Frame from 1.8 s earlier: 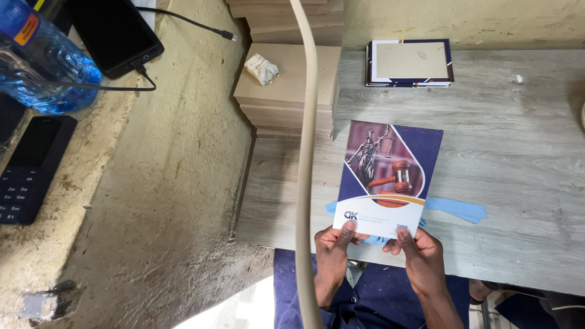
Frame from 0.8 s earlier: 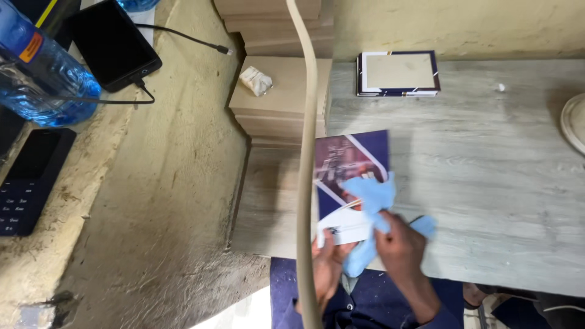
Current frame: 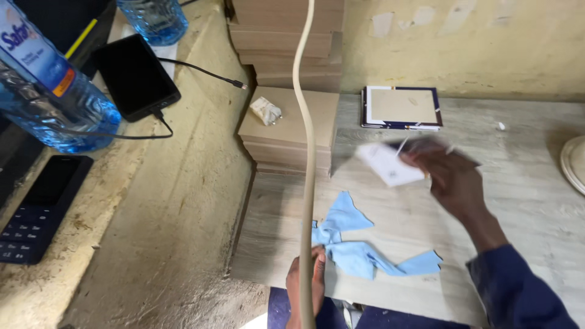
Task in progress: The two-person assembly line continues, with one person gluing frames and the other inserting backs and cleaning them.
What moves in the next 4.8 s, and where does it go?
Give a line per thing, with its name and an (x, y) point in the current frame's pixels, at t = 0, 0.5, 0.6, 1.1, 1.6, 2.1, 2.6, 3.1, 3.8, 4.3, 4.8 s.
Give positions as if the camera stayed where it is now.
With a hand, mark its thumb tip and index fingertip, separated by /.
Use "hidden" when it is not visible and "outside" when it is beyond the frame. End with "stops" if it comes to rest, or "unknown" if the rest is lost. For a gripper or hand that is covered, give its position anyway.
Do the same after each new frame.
printed gavel cover board: (411, 160) (406, 104) (403, 105) stops
cardboard panel with printed paper wrap: hidden hidden hidden hidden (511, 231) (511, 238) (536, 255) (397, 315) (366, 288) (369, 263) (369, 263)
left hand: (324, 261)/(324, 255) (330, 259)/(331, 257) (326, 256)/(329, 256) (329, 264)/(329, 255) (383, 271)/(387, 269) (496, 289)/(499, 302) outside (349, 275)/(367, 258) (329, 268)/(315, 264) (335, 242)/(342, 232) (361, 251)/(359, 227)
right hand: (441, 182)/(416, 165) (408, 123)/(391, 109) (397, 130)/(385, 103) (439, 128)/(443, 132) (410, 275)/(399, 271) outside (570, 311)/outside (449, 312)/(448, 288) (392, 270)/(388, 261) (349, 258)/(361, 231) (365, 254)/(381, 224)

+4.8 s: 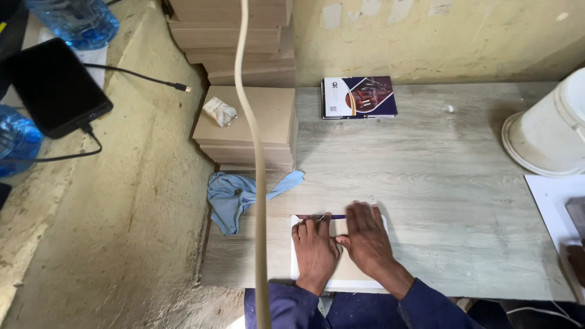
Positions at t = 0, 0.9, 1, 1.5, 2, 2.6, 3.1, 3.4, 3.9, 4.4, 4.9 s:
light blue cloth: (238, 196) (313, 198) (340, 198) (346, 197) (320, 202) (273, 199) (278, 198) stops
cardboard panel with printed paper wrap: (340, 252) (343, 251) (343, 251) (341, 251) (340, 256) (342, 253) (343, 263) (311, 281) (351, 303) (343, 253) (340, 257)
left hand: (332, 242)/(328, 219) (328, 243)/(328, 222) (331, 243)/(330, 225) (331, 241)/(326, 219) (334, 237)/(324, 228) (335, 240)/(332, 237) (350, 295)/(337, 299) (303, 308)/(297, 295) (333, 287)/(329, 281) (321, 229)/(309, 224) (323, 251)/(320, 234)
right hand: (337, 243)/(349, 213) (341, 215)/(350, 219) (367, 225)/(368, 228) (369, 216)/(369, 221) (339, 233)/(338, 239) (304, 210)/(303, 217) (372, 231)/(381, 237) (370, 240)/(364, 244) (382, 290)/(392, 291) (373, 229)/(377, 226) (330, 240)/(327, 232)

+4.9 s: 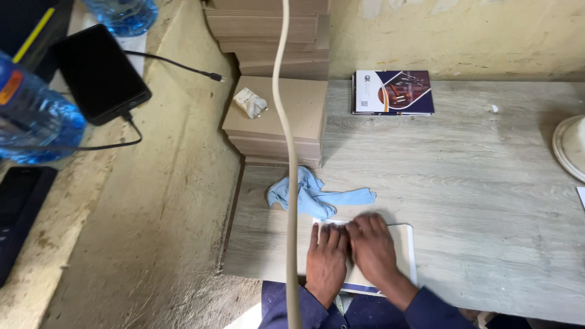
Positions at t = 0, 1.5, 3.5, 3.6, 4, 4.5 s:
light blue cloth: (306, 194) (292, 186) (336, 187) (359, 175) stops
cardboard panel with printed paper wrap: (363, 259) (362, 258) (361, 259) (361, 259) (364, 292) (359, 286)
left hand: (346, 251)/(344, 234) (346, 249)/(343, 238) (369, 299)/(366, 313) unknown
right hand: (353, 241)/(350, 232) (282, 214)/(268, 215) (352, 210)/(363, 208) (354, 214)/(360, 186) (383, 249)/(378, 254) (397, 258)/(397, 246)

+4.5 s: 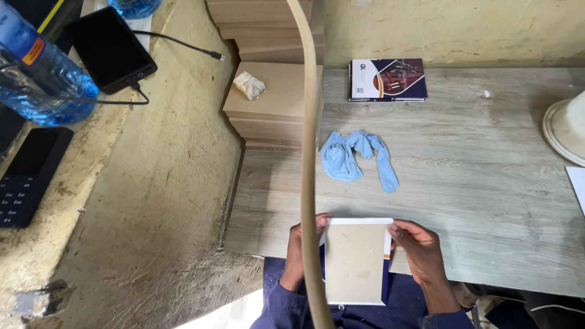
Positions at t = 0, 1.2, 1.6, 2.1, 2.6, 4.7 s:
cardboard panel with printed paper wrap: (356, 261) (364, 265) (367, 266) (358, 259) (347, 256) (359, 277)
left hand: (327, 225)/(334, 225) (333, 230)/(335, 223) (336, 233)/(332, 234) (326, 222)/(340, 214) (333, 220)/(332, 215) (398, 308)/(404, 314)
right hand: (393, 237)/(393, 226) (405, 234)/(404, 230) (410, 235)/(410, 232) (390, 226)/(387, 226) (352, 232)/(363, 216) (339, 247)/(353, 236)

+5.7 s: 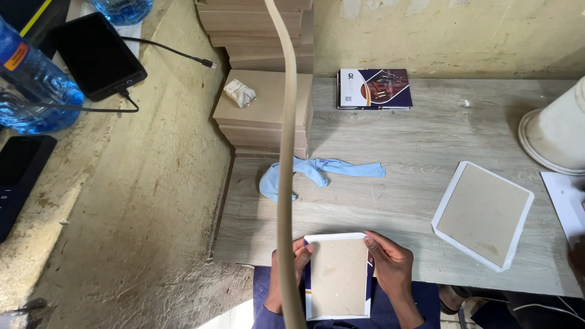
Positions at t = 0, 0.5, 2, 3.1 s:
cardboard panel with printed paper wrap: (338, 277) (338, 276) (345, 285) (339, 258)
left hand: (314, 252)/(309, 244) (309, 243)/(299, 261) (317, 255)/(318, 258) (317, 232)/(320, 210)
right hand: (368, 247)/(368, 235) (377, 244)/(370, 243) (388, 257)/(381, 257) (343, 229)/(347, 215)

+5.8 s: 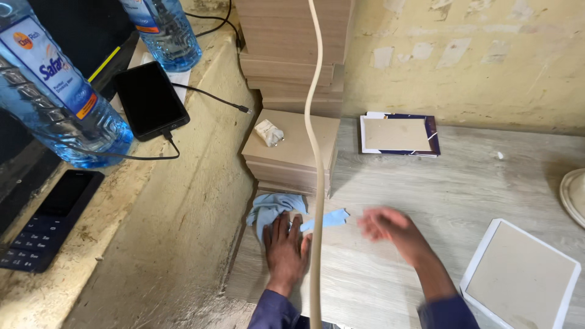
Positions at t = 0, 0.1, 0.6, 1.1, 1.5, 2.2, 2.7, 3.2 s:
cardboard panel with white paper border: (521, 279) (521, 279) (519, 282) (531, 285) (411, 316) (369, 294) stops
left hand: (309, 241)/(300, 222) (307, 243)/(305, 231) outside outside (351, 267)/(360, 251) (342, 277)/(338, 255) (364, 284)/(356, 259) (366, 284)/(362, 261)
right hand: (378, 221)/(366, 220) (388, 249)/(373, 249) outside outside outside (358, 284)/(378, 263) (362, 288)/(359, 267) (371, 279)/(374, 288)

